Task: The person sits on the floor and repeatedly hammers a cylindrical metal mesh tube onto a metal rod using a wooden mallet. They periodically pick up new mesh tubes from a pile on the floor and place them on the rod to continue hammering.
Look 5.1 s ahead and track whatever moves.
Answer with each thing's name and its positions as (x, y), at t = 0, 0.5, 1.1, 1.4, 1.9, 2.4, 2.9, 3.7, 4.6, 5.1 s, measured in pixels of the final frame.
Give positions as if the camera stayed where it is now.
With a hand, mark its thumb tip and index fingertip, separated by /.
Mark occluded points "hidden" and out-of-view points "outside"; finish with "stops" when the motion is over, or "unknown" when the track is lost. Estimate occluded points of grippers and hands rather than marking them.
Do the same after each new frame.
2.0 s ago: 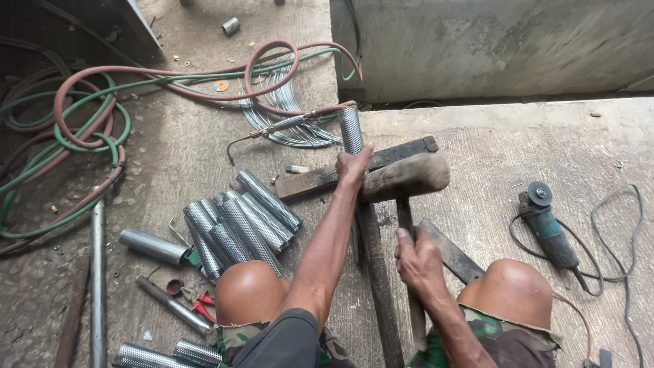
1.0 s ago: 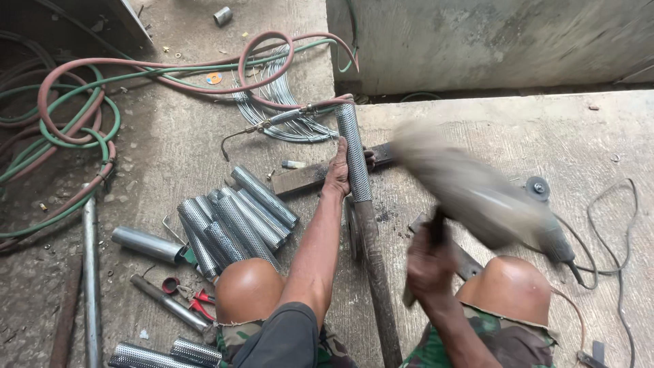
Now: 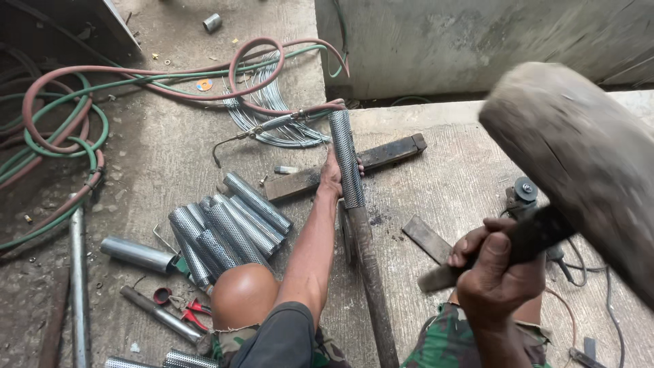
wooden mallet: (577, 169) (393, 197) (419, 114) (426, 80) (402, 80) (377, 98) (363, 100) (386, 52) (369, 119) (380, 113)
perforated metal tube: (346, 159) (347, 158) (349, 167) (347, 170) (347, 171) (347, 175) (348, 173) (348, 170) (346, 159) (347, 159)
left hand: (332, 145)/(362, 162) (332, 143)/(345, 162) (335, 154)/(357, 176) (330, 156)/(362, 170) (330, 158)/(365, 169) (327, 159)/(360, 172) (338, 163)/(361, 168) (357, 186)/(358, 181) (344, 174)/(353, 172) (362, 176)/(356, 171)
right hand: (499, 239)/(491, 230) (390, 254)/(398, 262) (392, 179)/(394, 181) (410, 152)/(401, 167) (396, 138)/(389, 160) (382, 151)/(383, 167) (361, 157)/(374, 166) (378, 133)/(378, 147) (369, 181)/(373, 186) (377, 183)/(383, 186)

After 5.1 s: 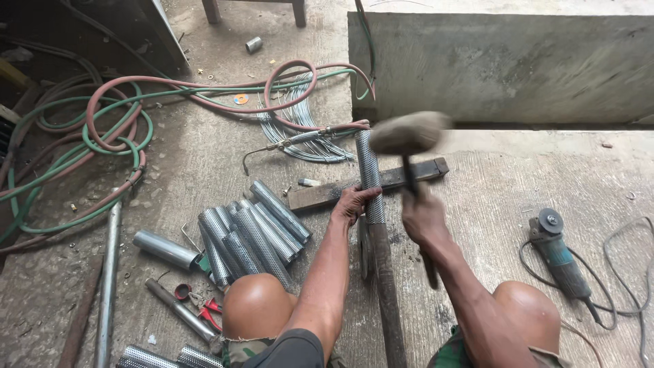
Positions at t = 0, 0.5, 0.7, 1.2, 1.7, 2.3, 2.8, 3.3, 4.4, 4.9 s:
wooden mallet: (407, 135) (439, 118) (494, 132) (486, 129) (457, 108) (448, 120) (476, 172) (453, 166) (410, 194) (421, 178)
perforated metal tube: (370, 177) (371, 179) (368, 179) (370, 177) (371, 182) (370, 167) (368, 159) (368, 162) (368, 169) (370, 174)
left hand: (384, 194)/(378, 189) (379, 210)/(379, 197) (377, 209)/(377, 195) (375, 206)/(377, 197) (377, 214)/(378, 204) (375, 193)/(376, 186) (362, 171)/(371, 169) (371, 171)/(372, 167) (370, 190)/(374, 186) (374, 197)/(375, 193)
right hand: (399, 201)/(405, 204) (425, 181)/(419, 194) (439, 189)/(431, 198) (444, 196)/(434, 197) (426, 176)/(419, 189) (425, 179)/(421, 193) (438, 230)/(430, 234) (429, 235)/(421, 238) (401, 252)/(408, 259) (402, 235)/(410, 240)

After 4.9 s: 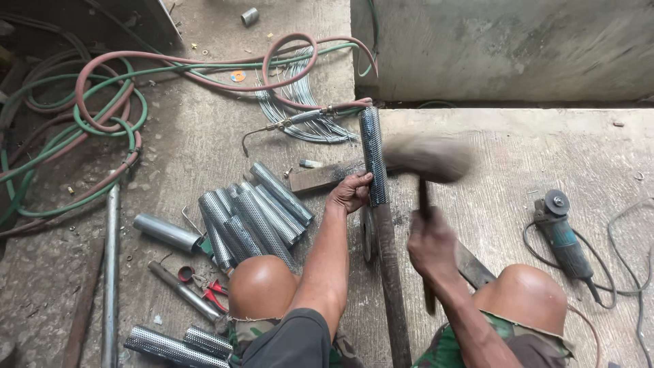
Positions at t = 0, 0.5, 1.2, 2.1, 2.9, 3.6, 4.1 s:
wooden mallet: (427, 158) (403, 114) (488, 122) (500, 125) (497, 112) (431, 103) (416, 99)
perforated metal tube: (373, 155) (374, 158) (364, 86) (328, 73) (372, 167) stops
left hand: (377, 179)/(378, 175) (374, 180)/(377, 176) (375, 106)/(375, 104) (324, 70)/(332, 63) (349, 163)/(342, 123) (392, 184)/(380, 184) (397, 186)/(375, 182)
right hand: (406, 218)/(415, 222) (401, 179)/(402, 186) (468, 184)/(467, 194) (483, 180)/(478, 189) (475, 170)/(469, 190) (428, 159)/(425, 163) (417, 153)/(411, 171)

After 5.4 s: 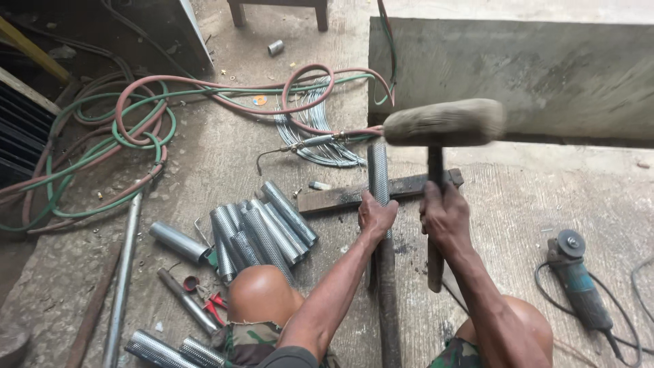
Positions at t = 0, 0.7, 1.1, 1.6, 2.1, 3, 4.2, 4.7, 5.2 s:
wooden mallet: (443, 124) (507, 125) (446, 130) (423, 133) (416, 149) (442, 181) hidden hidden hidden
perforated metal tube: (379, 190) (380, 190) (378, 192) (379, 197) (377, 195) (349, 132) outside stops
left hand: (397, 212)/(377, 205) (387, 198)/(378, 197) (402, 194)/(366, 195) (397, 220)/(387, 216) (389, 203)/(387, 210) (387, 126)/(369, 134) (262, 310)/(238, 291) outside outside
right hand: (434, 187)/(424, 198) (453, 179)/(444, 186) (434, 187)/(425, 201) (417, 187)/(411, 210) (419, 202)/(415, 217) (434, 217)/(438, 231) unknown

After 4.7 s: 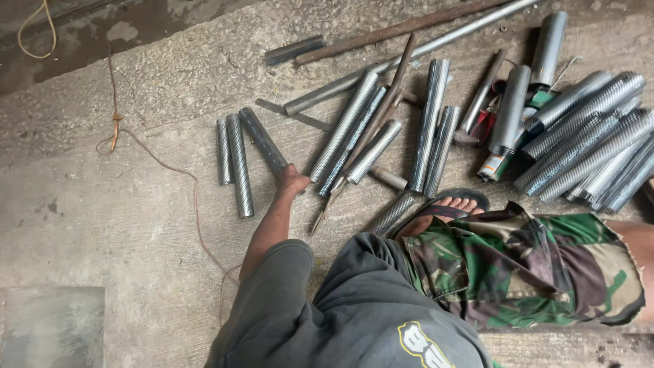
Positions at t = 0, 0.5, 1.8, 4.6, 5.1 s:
long perforated metal tube: (343, 127) (343, 127) (343, 127) (349, 113) (355, 83)
short perforated metal tube: (373, 151) (378, 148) (373, 202) (412, 129) (412, 129)
left hand: (319, 187)/(304, 180) (373, 194)/(363, 160) (371, 219)/(368, 201) (330, 145)/(329, 148) (354, 87)/(363, 105)

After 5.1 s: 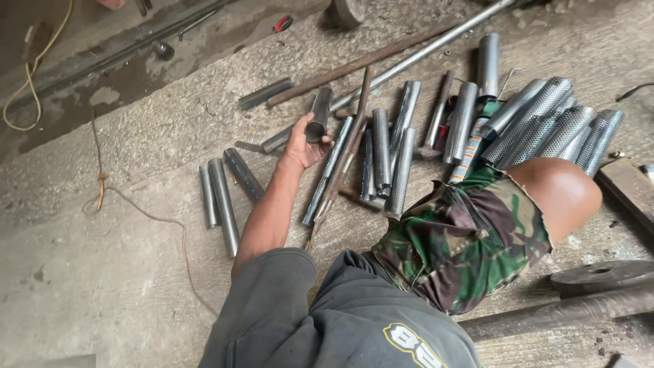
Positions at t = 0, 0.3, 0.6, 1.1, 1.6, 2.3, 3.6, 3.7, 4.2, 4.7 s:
long perforated metal tube: (319, 113) (364, 54) (569, 17) outside outside outside outside outside outside outside
left hand: (314, 118)/(326, 132) (329, 124)/(362, 126) (488, 101)/(491, 89) outside outside outside outside outside outside outside

